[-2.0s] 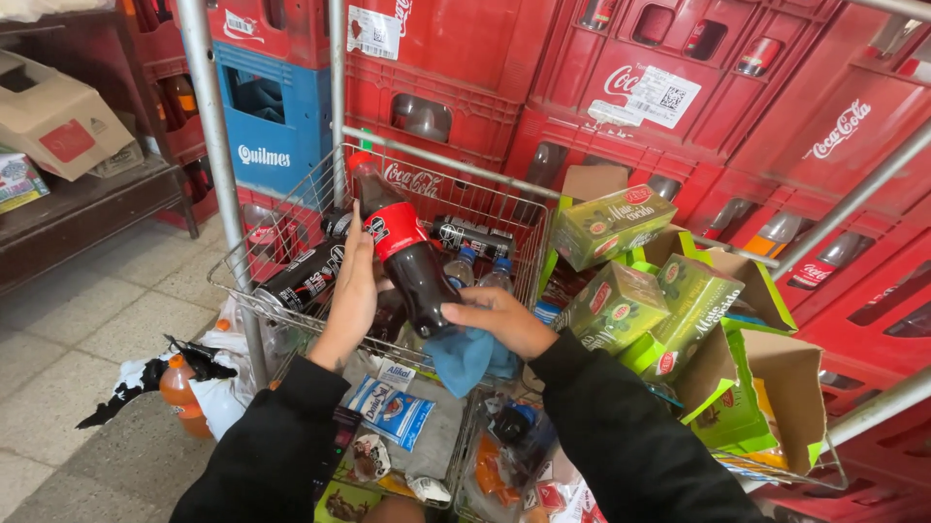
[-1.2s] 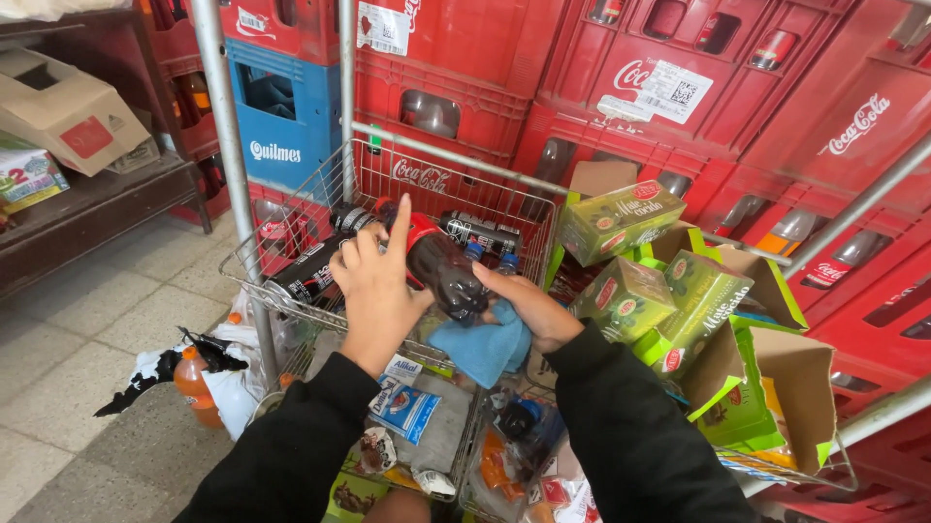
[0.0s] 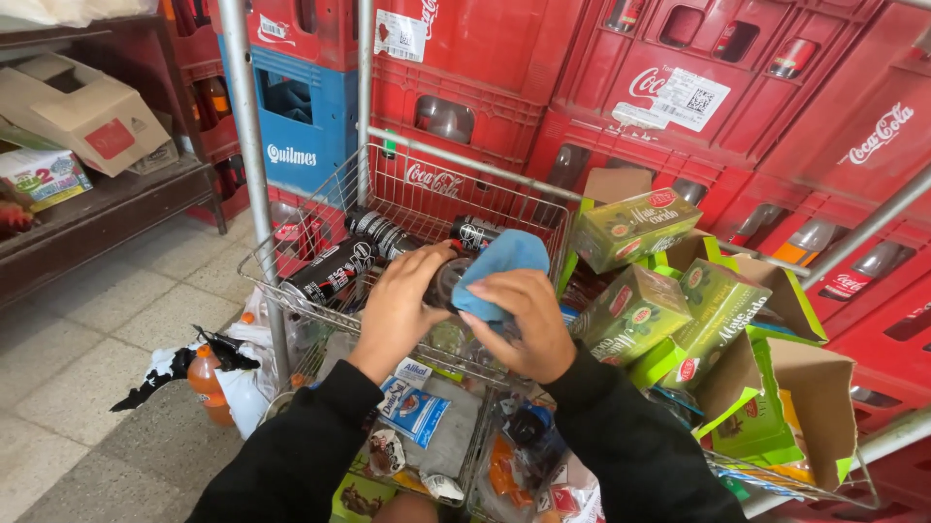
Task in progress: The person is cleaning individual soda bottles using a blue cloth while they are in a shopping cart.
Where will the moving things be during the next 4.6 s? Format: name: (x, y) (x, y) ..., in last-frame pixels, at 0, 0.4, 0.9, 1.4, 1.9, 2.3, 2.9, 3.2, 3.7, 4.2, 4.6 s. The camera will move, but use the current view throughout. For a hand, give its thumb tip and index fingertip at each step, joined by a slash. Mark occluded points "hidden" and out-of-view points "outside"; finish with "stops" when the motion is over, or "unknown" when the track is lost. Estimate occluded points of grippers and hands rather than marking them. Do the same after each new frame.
Coca-Cola bottle with red cap: (448, 282) (438, 285) (437, 276) (458, 286) (444, 287) (441, 269) (438, 284) (443, 279) (454, 279) (481, 226) (454, 194)
blue cloth: (502, 269) (477, 275) (481, 259) (494, 273) (493, 263) (480, 262) (487, 261) (472, 265) (514, 342) stops
left hand: (457, 311)/(457, 256) (457, 307)/(451, 254) (442, 292)/(445, 252) (455, 312)/(452, 259) (461, 307)/(457, 262) (456, 295)/(438, 251) (437, 290)/(443, 261) (452, 301)/(430, 254) (457, 298)/(446, 253) (463, 258)/(481, 206) (447, 217)/(463, 178)
right hand: (464, 313)/(471, 287) (466, 299)/(450, 265) (466, 323)/(440, 317) (495, 282)/(485, 253) (483, 305)/(457, 297) (491, 296)/(473, 284) (469, 318)/(448, 314) (500, 313)/(482, 292) (481, 295)/(486, 292) (476, 308)/(491, 313) (476, 310)/(490, 314)

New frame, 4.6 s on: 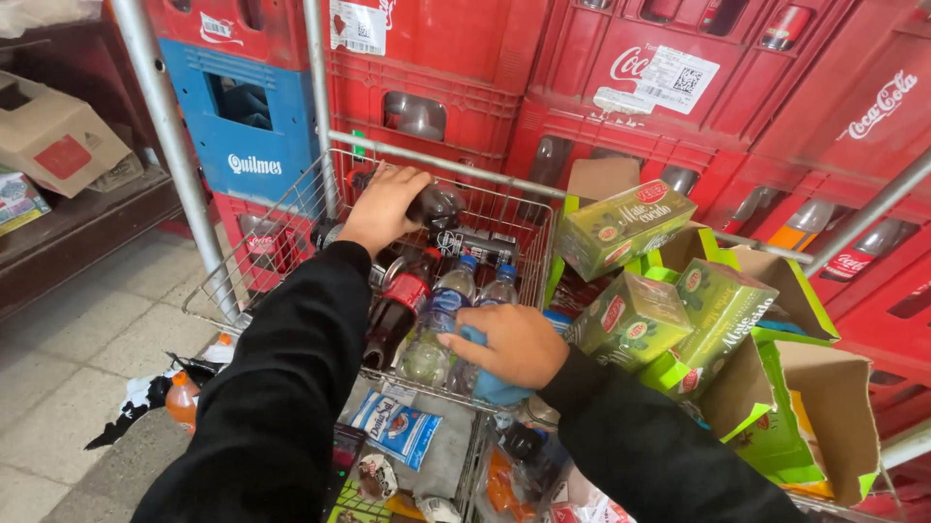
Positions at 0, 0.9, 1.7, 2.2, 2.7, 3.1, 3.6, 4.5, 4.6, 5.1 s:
Coca-Cola bottle with red cap: (422, 200) (411, 198) (388, 186) (338, 281) (319, 314) (342, 328) (348, 310) (341, 298) (342, 298) (350, 297)
left hand: (416, 226)/(430, 182) (405, 219)/(419, 178) (382, 213)/(411, 177) (310, 302)/(360, 275) (321, 326)/(356, 283) (330, 343)/(369, 302) (335, 319)/(377, 291) (327, 285)/(372, 290) (319, 280)/(374, 292) (325, 271)/(372, 266)

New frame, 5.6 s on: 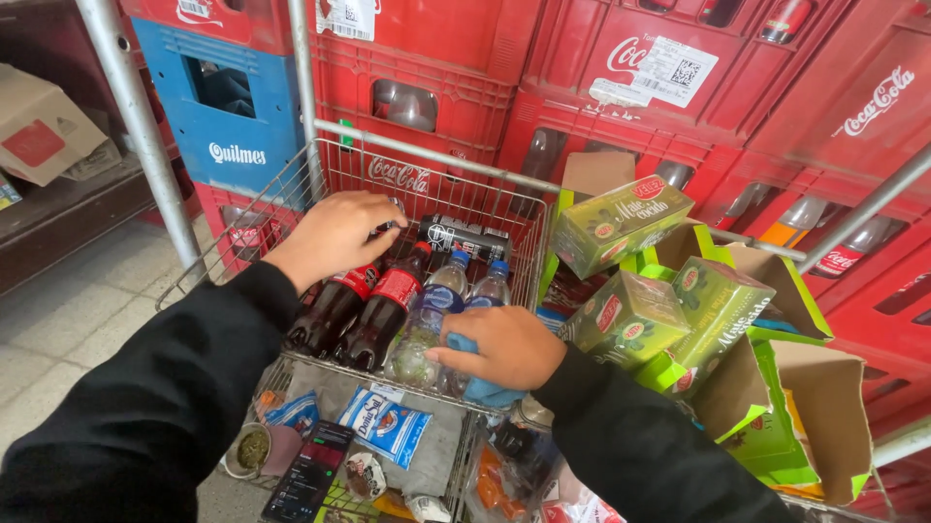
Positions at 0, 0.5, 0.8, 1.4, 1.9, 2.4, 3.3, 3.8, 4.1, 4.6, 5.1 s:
Coca-Cola bottle with red cap: (387, 305) (387, 305) (387, 305) (387, 305) (392, 314) (395, 305) (385, 290) (378, 283) (388, 280) stops
left hand: (396, 236)/(399, 224) (431, 244)/(416, 242) (437, 267)/(405, 259) (436, 274)/(404, 263) (436, 265)/(402, 276) (440, 260)/(413, 245) (442, 239)/(424, 216) (449, 224)/(427, 194) (457, 234)/(436, 201) stops
right hand: (433, 352)/(450, 350) (433, 352)/(450, 352) (431, 356)/(449, 356) (431, 365)/(450, 360) (432, 369)/(448, 359) stops

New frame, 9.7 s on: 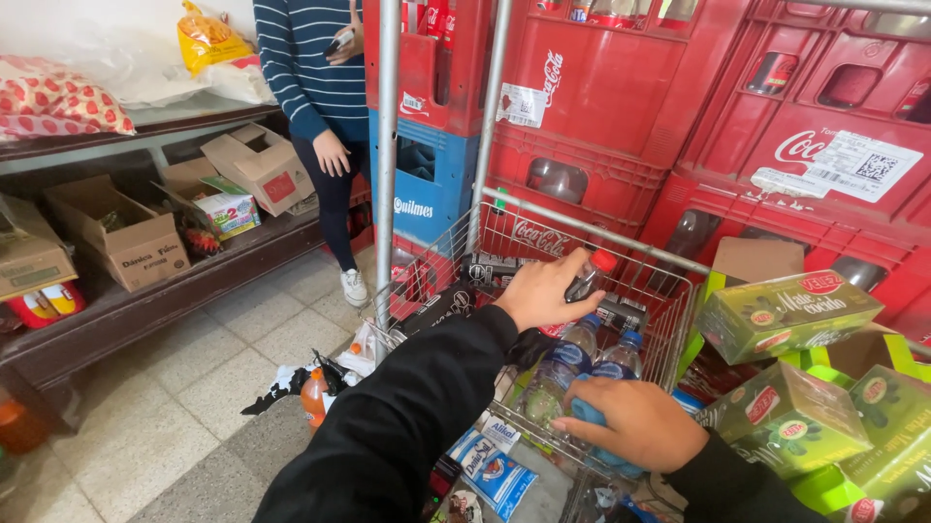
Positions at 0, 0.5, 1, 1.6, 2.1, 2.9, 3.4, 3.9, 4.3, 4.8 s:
Coca-Cola bottle with red cap: (563, 305) (564, 306) (565, 305) (564, 306) (567, 299) (578, 317) (590, 308) (609, 301) (595, 283) (581, 269)
blue cloth: (601, 439) (602, 438) (601, 437) (610, 439) (611, 411) (616, 420) (618, 415) (615, 413) (614, 395) (622, 364)
left hand: (601, 295)/(586, 260) (601, 295)/(586, 263) (601, 295)/(585, 265) (600, 298)/(587, 261) (601, 294)/(591, 257) (595, 291)/(595, 256) (588, 269)/(582, 219) (618, 316)/(619, 275) (598, 295)/(598, 266) (599, 271)/(586, 255)
right hand: (558, 425)/(567, 418) (559, 425)/(568, 414) (558, 424)/(566, 414) (567, 408)/(568, 403) (585, 363)/(599, 351) (558, 373)/(588, 344) (574, 353)/(595, 346) (576, 340)/(597, 342) (625, 318)/(621, 302) (654, 332)/(687, 285)

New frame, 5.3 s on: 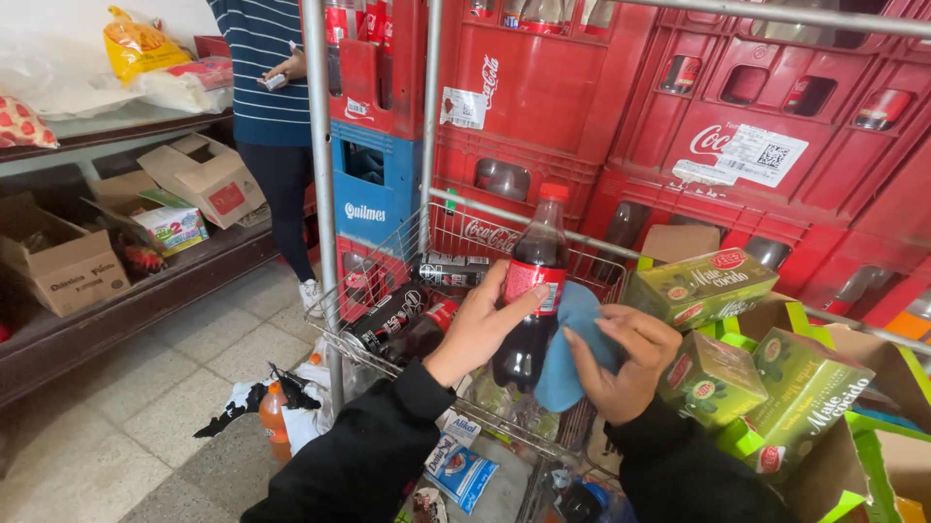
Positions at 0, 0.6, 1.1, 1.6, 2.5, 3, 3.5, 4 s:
Coca-Cola bottle with red cap: (531, 291) (503, 305) (515, 325) (505, 322) (529, 329) (514, 318) (518, 321) (531, 328)
blue cloth: (570, 349) (517, 354) (539, 346) (529, 377) (582, 310) (525, 369) (531, 371) (584, 320)
left hand: (550, 294)/(538, 280) (493, 295)/(518, 295) (500, 299)/(523, 293) (491, 291)/(505, 303) (520, 310)/(538, 303) (493, 301)/(522, 302) (499, 302)/(523, 306) (531, 325)/(538, 301)
right hand: (569, 326)/(605, 316) (508, 375)/(496, 337) (532, 335)/(527, 300) (515, 371)/(513, 336) (580, 283)/(589, 260) (519, 368)/(516, 340) (529, 364)/(520, 338) (585, 289)/(597, 269)

